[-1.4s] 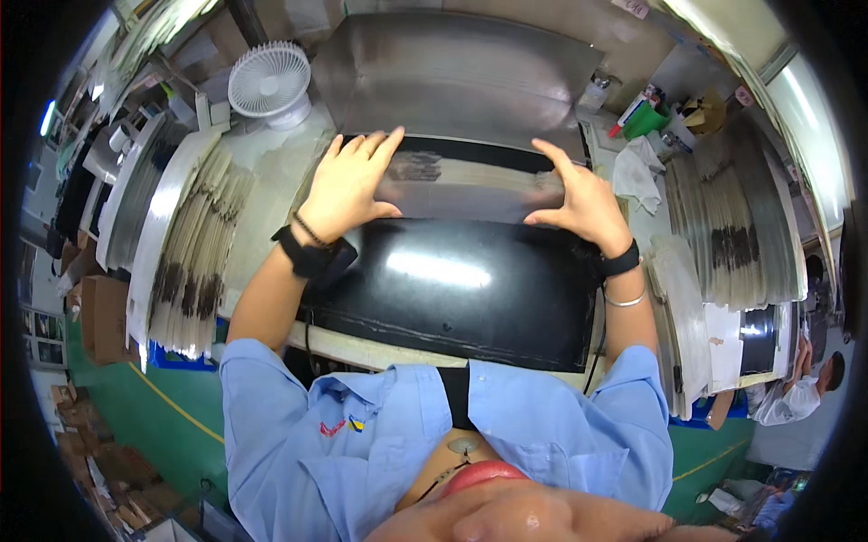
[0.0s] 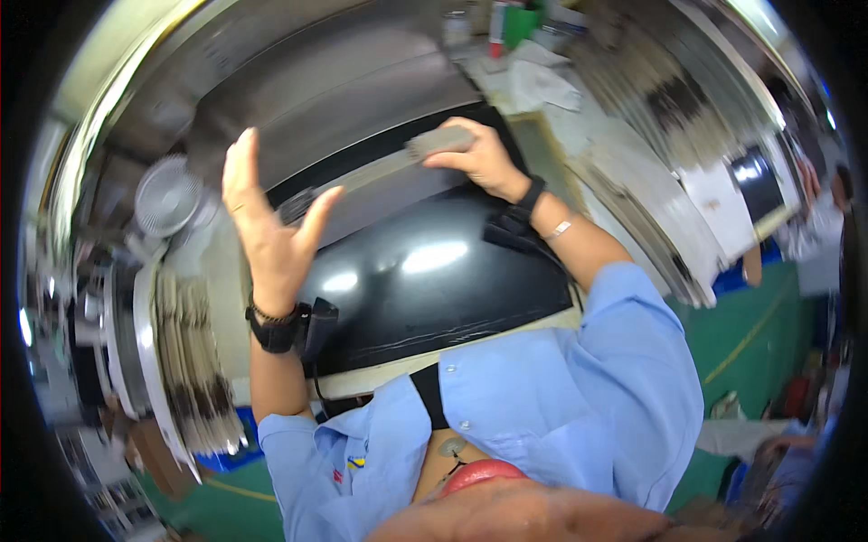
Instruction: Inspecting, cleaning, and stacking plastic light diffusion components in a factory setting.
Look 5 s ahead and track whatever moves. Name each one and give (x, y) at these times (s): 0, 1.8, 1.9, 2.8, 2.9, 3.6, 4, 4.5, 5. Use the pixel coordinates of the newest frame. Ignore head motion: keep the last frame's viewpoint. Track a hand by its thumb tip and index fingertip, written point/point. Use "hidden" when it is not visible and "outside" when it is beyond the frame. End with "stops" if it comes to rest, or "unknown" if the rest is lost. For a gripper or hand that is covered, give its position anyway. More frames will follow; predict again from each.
stack of translucent diffuser sheets: (377, 184) (648, 194) stops
white wiping cloth: (541, 81) (541, 81) (541, 81) (546, 82) (531, 69) (402, 196) (377, 105) (293, 127) (277, 121)
left hand: (338, 190)/(249, 137) (561, 258)/(551, 259) (544, 267)/(533, 268) (222, 165)/(215, 168) (228, 163)/(224, 174) (222, 167)/(217, 172) (224, 169)/(219, 173) (212, 163)/(212, 160) (213, 168)/(219, 170)
right hand: (428, 165)/(432, 146) (741, 274)/(752, 267) (729, 266)/(741, 257) (510, 58)/(522, 46) (531, 56)/(541, 54) (419, 235)/(402, 189) (404, 107)/(389, 92) (294, 152)/(309, 121) (306, 97)/(294, 91)

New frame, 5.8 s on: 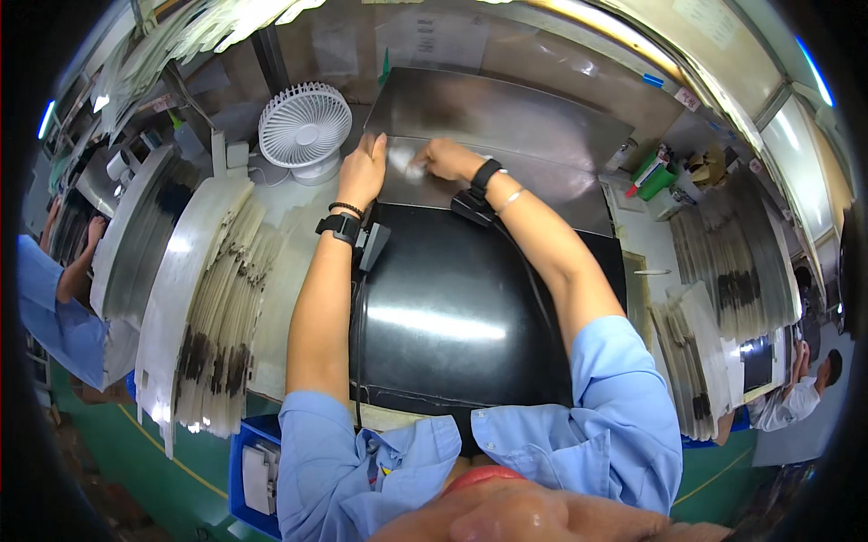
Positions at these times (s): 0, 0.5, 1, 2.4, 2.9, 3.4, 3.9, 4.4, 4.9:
white wiping cloth: (407, 161) (482, 153) (479, 146) (397, 213) (497, 210) (415, 404) (482, 219) (584, 184) (595, 199)
left hand: (380, 136)/(373, 143) (377, 137)/(369, 139) (378, 137)/(370, 138) (374, 137)/(367, 143) (361, 128)/(352, 130) (412, 155)/(421, 133) (542, 169)/(546, 142) (370, 157)/(359, 123) (598, 251)/(589, 203)
right hand: (429, 164)/(414, 158) (454, 163)/(436, 155) (450, 151)/(442, 137) (388, 233)/(377, 198) (536, 233)/(527, 210) (480, 414)/(460, 411) (500, 288)/(501, 279) (585, 226)/(588, 213) (454, 311)/(439, 277)

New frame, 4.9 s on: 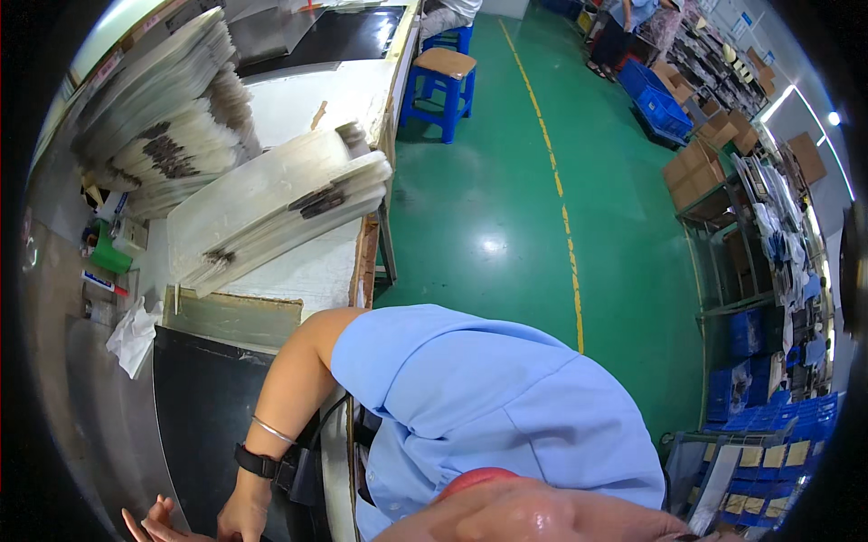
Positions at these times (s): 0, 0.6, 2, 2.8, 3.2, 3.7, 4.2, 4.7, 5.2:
stack of translucent diffuser sheets: hidden hidden hidden hidden hidden hidden (219, 487) (207, 469) (229, 475)
left hand: (143, 522)/(122, 508) outside/(159, 533) unknown
right hand: outside outside (264, 506)/(255, 519) (273, 508)/(266, 522) outside (169, 477)/(160, 492) (192, 405)/(195, 403) (188, 417)/(181, 410) (191, 406)/(183, 398)

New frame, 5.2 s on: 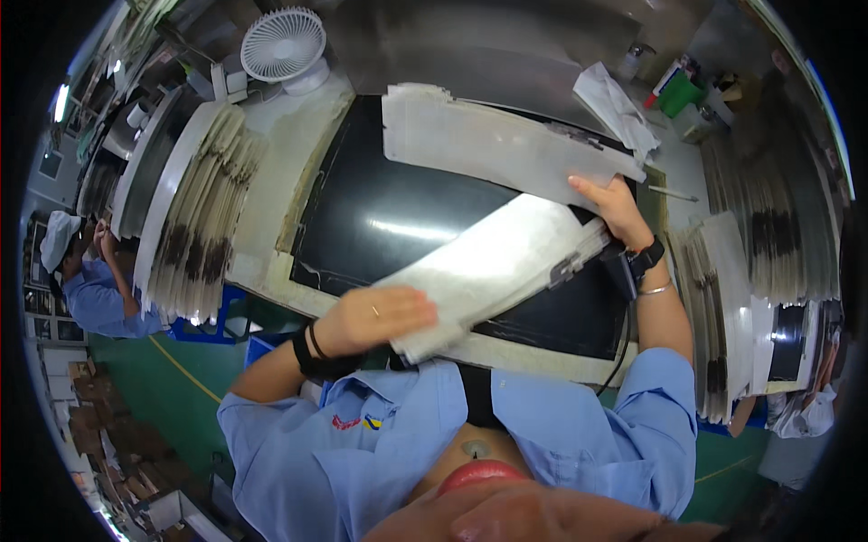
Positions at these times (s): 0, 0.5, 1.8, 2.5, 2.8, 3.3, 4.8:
white wiping cloth: (613, 111) (613, 111) (613, 111) (613, 111) (613, 111) (613, 111) (604, 94)
stack of translucent diffuser sheets: (495, 203) (501, 154) (485, 157) (484, 161) (479, 149) (482, 152) (470, 150)
left hand: (406, 324)/(430, 313) (392, 132)/(382, 144) (405, 167)/(396, 114) (403, 157)/(367, 99) (400, 157)/(376, 102) (402, 152)/(383, 106) (485, 141)/(455, 128)
right hand: (572, 182)/(568, 164) (581, 223)/(577, 208) (537, 194)/(545, 155) (550, 180)/(558, 146) (549, 183)/(560, 147) (549, 172)/(566, 130) (583, 141)/(584, 115)

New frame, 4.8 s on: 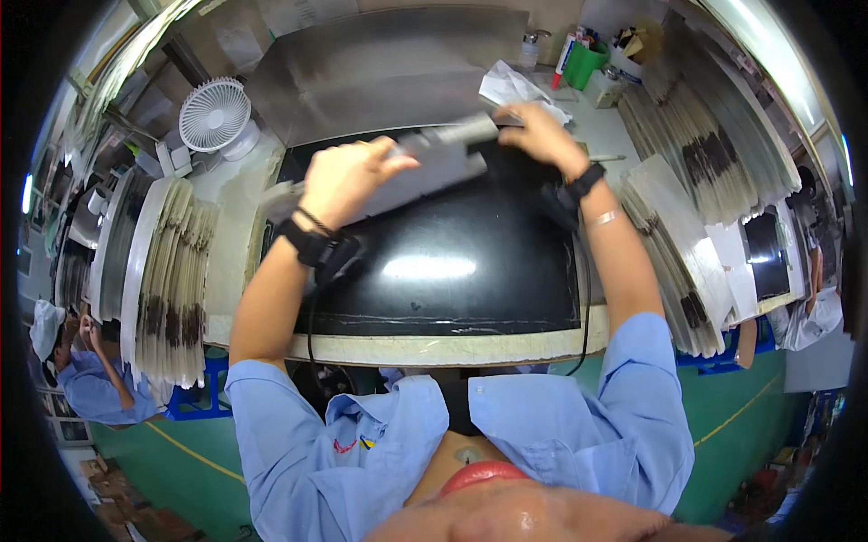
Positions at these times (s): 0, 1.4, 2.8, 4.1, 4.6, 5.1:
white wiping cloth: (513, 89) (347, 378) (517, 88) stops
stack of translucent diffuser sheets: (393, 173) (165, 331) (378, 255) (390, 265) stops
left hand: (404, 162)/(376, 158) (148, 372)/(140, 357) (389, 194)/(409, 194) (403, 224)/(418, 207) (405, 227)/(419, 208) (407, 231)/(421, 210)
right hand: (501, 139)/(497, 114) (363, 374)/(334, 379) (452, 203)/(444, 198) (457, 173)/(452, 189) stops

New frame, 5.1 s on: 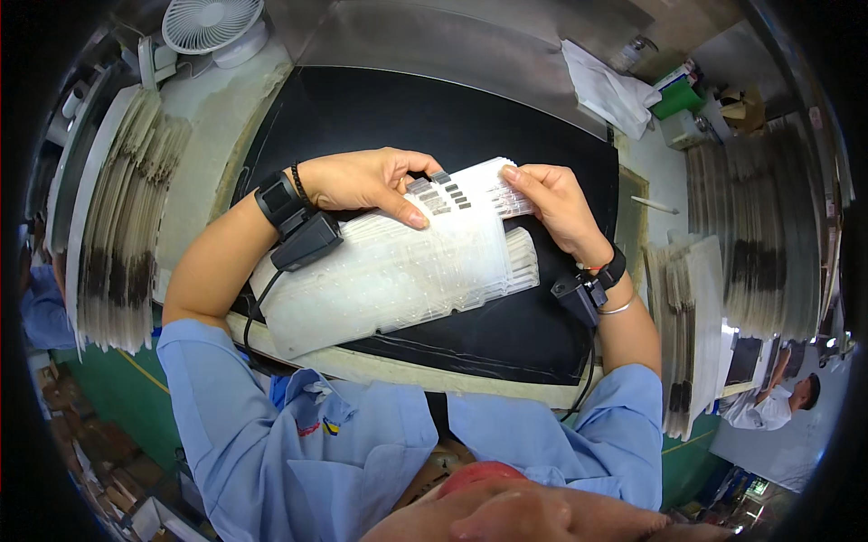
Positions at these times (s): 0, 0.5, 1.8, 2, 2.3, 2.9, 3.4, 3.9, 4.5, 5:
stack of translucent diffuser sheets: (393, 266) (395, 265) (404, 272) (407, 270) (411, 270) (408, 273) (411, 270) (410, 277) stops
right hand: (507, 176)/(494, 189) (509, 180)/(496, 192) (505, 194)/(495, 197) (504, 196)/(495, 198) (505, 191)/(497, 199) (502, 183)/(494, 197) stops

